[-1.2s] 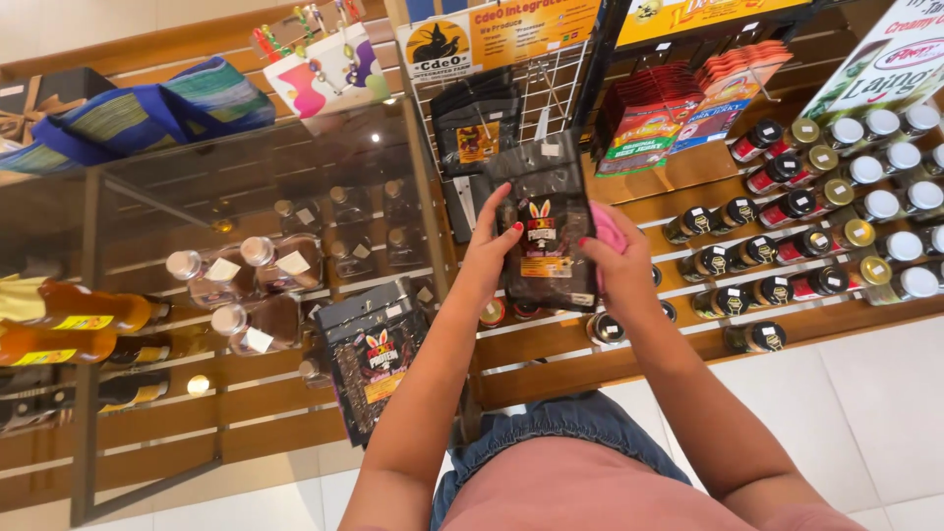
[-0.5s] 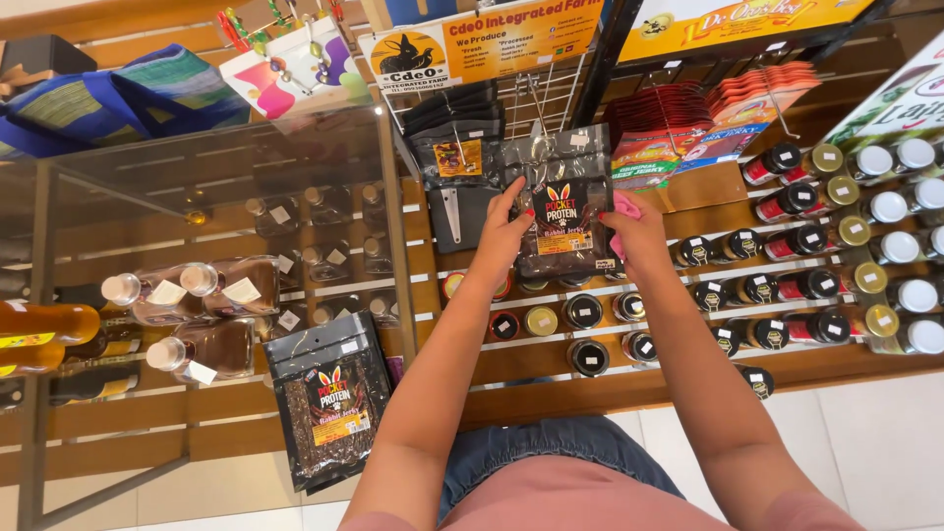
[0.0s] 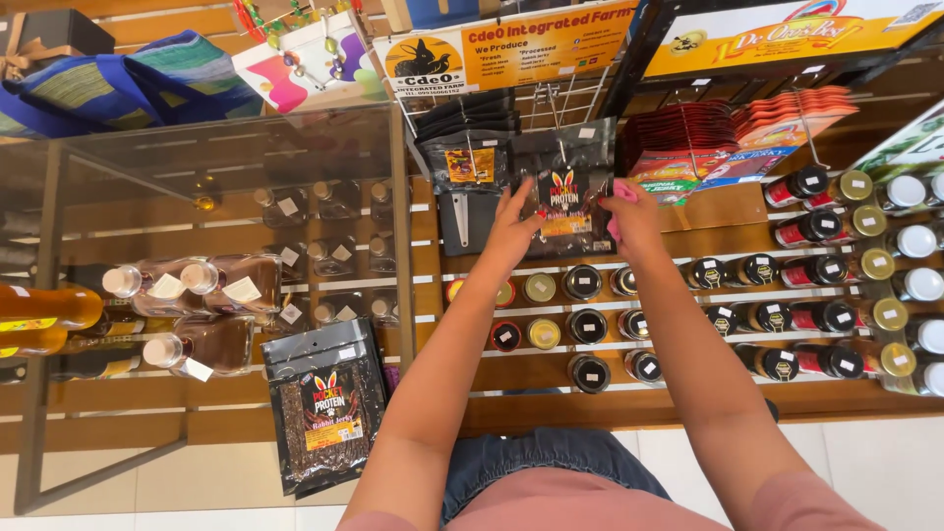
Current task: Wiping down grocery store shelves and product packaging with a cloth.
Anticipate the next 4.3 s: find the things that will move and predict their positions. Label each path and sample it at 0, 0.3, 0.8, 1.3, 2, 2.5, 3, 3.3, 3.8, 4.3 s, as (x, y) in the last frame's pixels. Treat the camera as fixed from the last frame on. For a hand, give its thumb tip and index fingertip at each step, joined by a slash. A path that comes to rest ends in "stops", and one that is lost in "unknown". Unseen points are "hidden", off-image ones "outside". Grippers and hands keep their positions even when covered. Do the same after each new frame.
pink cloth: (622, 201) (608, 159) (601, 148) (540, 258) (396, 391) (324, 431) (295, 368) (274, 451) (442, 354) (285, 454)
black rabbit jerky pouch: (563, 189) (556, 153) (551, 136) stops
black rabbit jerky pouch: (327, 404) (327, 404) (327, 404) (327, 404) (326, 400) (316, 404) (343, 427) (290, 389) (354, 349) (284, 364)
left hand: (541, 216)/(530, 181) (523, 236)/(516, 203) (484, 246)/(476, 218) (450, 282)/(450, 259) (313, 419)/(258, 400) (297, 403)/(306, 379) (304, 403)/(340, 383) (235, 399)/(308, 393) (287, 364)/(317, 332) (280, 392)/(348, 361)
right hand: (606, 202)/(607, 182) (594, 160)/(595, 144) (595, 146)/(604, 130) (535, 261)/(537, 247) (378, 407)/(392, 377) (333, 449)/(331, 413) (311, 387)/(296, 347) (267, 491)/(236, 457) (408, 374)/(422, 321) (296, 483)/(276, 440)

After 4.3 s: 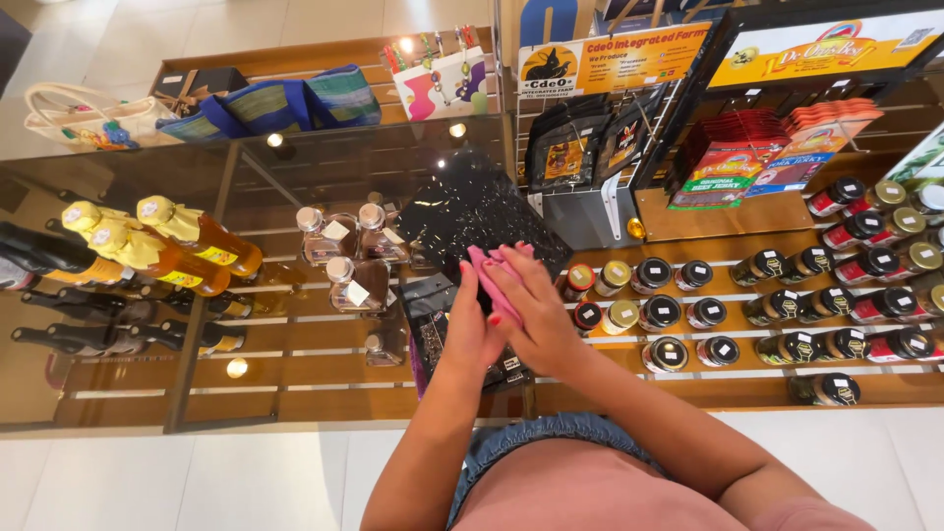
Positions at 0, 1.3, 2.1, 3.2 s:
pink cloth: (493, 280) (541, 244) (723, 197) (655, 155)
black rabbit jerky pouch: (484, 224) (512, 212) (657, 195) (610, 150)
left hand: (465, 262)/(515, 245) (487, 238)/(546, 223) (624, 213)/(622, 174) (604, 201)/(588, 177)
right hand: (495, 311)/(491, 263) (542, 272)/(535, 223) (703, 200)/(700, 187) (648, 154)/(654, 147)

